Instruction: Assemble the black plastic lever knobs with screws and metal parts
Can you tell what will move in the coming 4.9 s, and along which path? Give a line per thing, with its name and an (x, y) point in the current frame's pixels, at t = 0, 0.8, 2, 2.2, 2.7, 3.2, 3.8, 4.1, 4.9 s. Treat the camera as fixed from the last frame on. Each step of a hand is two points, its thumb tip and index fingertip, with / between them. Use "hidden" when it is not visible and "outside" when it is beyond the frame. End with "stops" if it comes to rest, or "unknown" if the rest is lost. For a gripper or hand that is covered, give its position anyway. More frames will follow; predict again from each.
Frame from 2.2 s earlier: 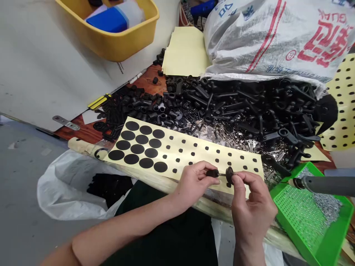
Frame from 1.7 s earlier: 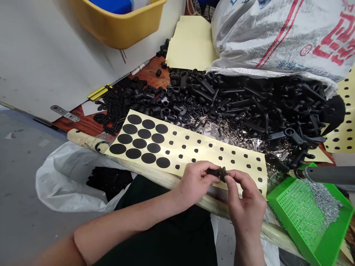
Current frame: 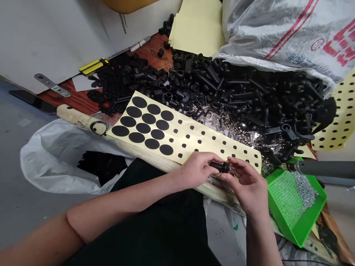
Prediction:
black round knob cap with metal contacts: (226, 167) (224, 166) (222, 163) (220, 162) (219, 159) (220, 160) (227, 163) (225, 166) (220, 164)
short black plastic stem: (217, 166) (216, 164) (214, 162) (213, 162) (211, 158) (212, 157) (219, 161) (217, 164) (214, 162)
left hand: (217, 171)/(224, 165) (220, 169)/(222, 164) (224, 174)/(228, 160) (221, 171)/(226, 160) (220, 168)/(224, 155) (220, 163)/(225, 155) (221, 164)/(224, 158) (221, 166)/(221, 162) (215, 162)/(217, 162)
right hand: (221, 173)/(227, 160) (221, 172)/(227, 161) (225, 165)/(224, 164) (225, 163)/(223, 164) (225, 162)/(223, 165) (223, 164)/(224, 162) (223, 168)/(229, 157) (221, 171)/(225, 161) (217, 168)/(221, 162)

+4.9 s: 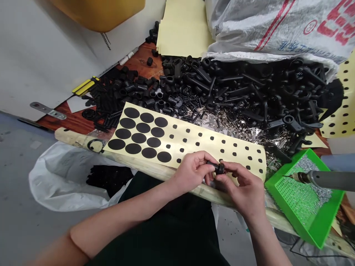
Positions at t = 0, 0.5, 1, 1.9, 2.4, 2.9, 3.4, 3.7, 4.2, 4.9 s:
black round knob cap with metal contacts: (221, 168) (219, 169) (221, 166) (222, 170) (220, 169) (222, 166) (221, 166) (221, 162) (229, 152) (246, 145)
short black plastic stem: (214, 166) (212, 167) (213, 164) (214, 166) (214, 169) (214, 164) (213, 164) (213, 160) (221, 151) (238, 145)
left hand: (215, 167)/(217, 166) (213, 166)/(216, 165) (216, 166)/(215, 160) (216, 169)/(214, 167) (217, 167)/(213, 170) (219, 168)/(217, 164) (219, 168)/(216, 164) (222, 164)/(214, 159) (235, 154)/(225, 150) (241, 115)/(249, 118)
right hand: (218, 173)/(221, 166) (215, 172)/(220, 164) (220, 171)/(221, 157) (221, 174)/(220, 159) (218, 171)/(215, 164) (219, 172)/(224, 159) (219, 172)/(222, 161) (218, 170)/(225, 159) (236, 154)/(231, 153) (253, 146)/(246, 145)

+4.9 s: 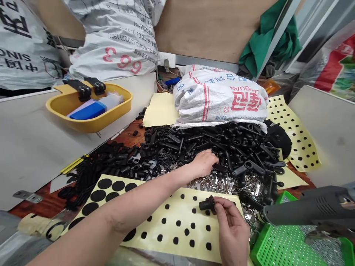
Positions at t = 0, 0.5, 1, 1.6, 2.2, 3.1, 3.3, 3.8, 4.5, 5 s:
black round knob cap with metal contacts: (212, 204) (226, 213) (204, 225) (199, 216) (201, 214) (199, 213) (199, 213) (196, 214) (198, 230) (195, 227)
short black plastic stem: (205, 205) (216, 210) (195, 226) (194, 215) (196, 213) hidden hidden hidden hidden hidden
black plastic lever with ring end: hidden (207, 195) (187, 230) (189, 220) (190, 218) (192, 220) (191, 220) (188, 222) (191, 234) (186, 233)
left hand: (210, 167)/(217, 169) (201, 202)/(205, 192) (190, 225)/(188, 209) (194, 226)/(194, 206) (191, 224)/(195, 203) (195, 228)/(197, 203) (194, 227)/(197, 203) (192, 224)/(196, 207) (194, 244)/(199, 219) (193, 236)/(198, 222)
right hand: (216, 205)/(214, 203) (232, 220)/(231, 216) (209, 230)/(209, 225) (201, 222)/(202, 217) (203, 221)/(204, 213) (203, 221)/(205, 212) (203, 220)/(205, 212) (201, 222)/(202, 212) (205, 230)/(203, 218) (202, 226)/(199, 220)

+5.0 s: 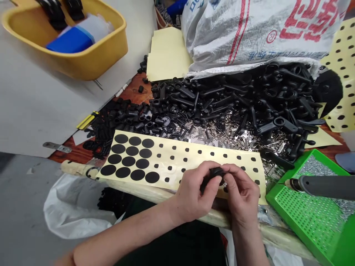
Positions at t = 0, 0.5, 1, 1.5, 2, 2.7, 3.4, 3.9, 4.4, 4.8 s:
black round knob cap with metal contacts: (219, 174) (222, 180) (239, 189) (247, 198) (254, 206) (253, 195) (241, 188) (246, 184) (261, 185) (262, 185)
black plastic lever with ring end: (209, 179) (218, 195) (230, 208) (241, 209) (249, 212) (244, 211) (238, 204) (237, 203) (249, 198) (249, 198)
gray electric screwdriver: (331, 187) (331, 187) (331, 187) (331, 187) (331, 187) (331, 187) (331, 187) outside outside hidden
left hand: (218, 181)/(222, 171) (223, 183)/(225, 173) (244, 195)/(242, 182) (245, 206)/(248, 190) (256, 209)/(255, 197) (259, 205)/(262, 192) (239, 179)/(245, 185) (247, 183)/(249, 182) (262, 179)/(261, 184) (266, 180)/(261, 183)
right hand: (225, 174)/(221, 169) (226, 193)/(231, 180) (247, 196)/(243, 187) (247, 214)/(261, 201) (254, 217)/(270, 207) (256, 206)/(262, 196) (281, 236)/(293, 230) outside outside outside

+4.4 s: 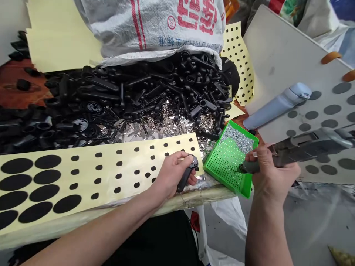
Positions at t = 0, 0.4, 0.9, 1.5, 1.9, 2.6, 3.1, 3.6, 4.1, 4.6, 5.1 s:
black round knob cap with metal contacts: (193, 162) (194, 161) (193, 161) (193, 162) (193, 162) (193, 163) (193, 164) (194, 166) (193, 163) (194, 166) (193, 169)
gray electric screwdriver: (302, 150) (306, 165) (305, 170) (293, 178) (259, 174) (249, 160) (248, 149) (282, 165) (308, 177) stops
left hand: (193, 157)/(194, 161) (195, 156)/(194, 160) (194, 156)/(193, 160) (195, 156)/(193, 161) (195, 156)/(192, 162) (192, 157)/(192, 162) (194, 160)/(194, 163) (195, 160)/(195, 162) (195, 159)/(192, 160) (196, 168)/(195, 162) (196, 177)/(195, 165)
right hand: (260, 147)/(262, 154) (278, 153)/(273, 163) (274, 156)/(272, 166) (306, 167)/(289, 170) (295, 189)/(253, 163) (229, 158)/(228, 153) (214, 140)/(219, 150) unknown

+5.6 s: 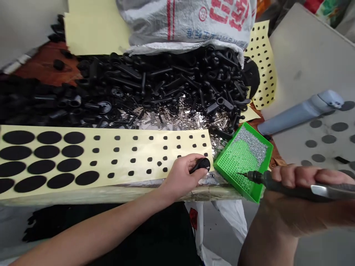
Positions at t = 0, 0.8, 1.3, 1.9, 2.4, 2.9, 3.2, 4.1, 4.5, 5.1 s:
black round knob cap with metal contacts: (205, 164) (204, 163) (204, 163) (203, 162) (203, 164) (180, 167) (157, 178) (125, 180) (74, 196) (33, 183)
black plastic lever with ring end: (196, 166) (196, 165) (196, 166) (195, 166) (194, 167) (170, 177) (147, 191) (114, 193) (62, 206) (26, 192)
gray electric screwdriver: (313, 190) (273, 164) (268, 161) (265, 154) (289, 164) (274, 152) (274, 152) (274, 152) hidden hidden
left hand: (208, 170)/(208, 161) (204, 169)/(207, 163) (204, 169)/(206, 163) (202, 168)/(205, 168) (204, 170)/(206, 162) (182, 186)/(183, 159) (161, 198)/(170, 170) (126, 204)/(138, 169) (51, 215)/(79, 184) (11, 200)/(48, 170)
right hand: outside/(315, 178) (295, 189)/(254, 159) (286, 183)/(251, 156) (246, 147)/(241, 149) (308, 162)/(269, 155) (179, 186)/(190, 165) (156, 180)/(155, 170) (129, 193)/(129, 169) (92, 193)/(103, 180) (64, 155)/(78, 156)

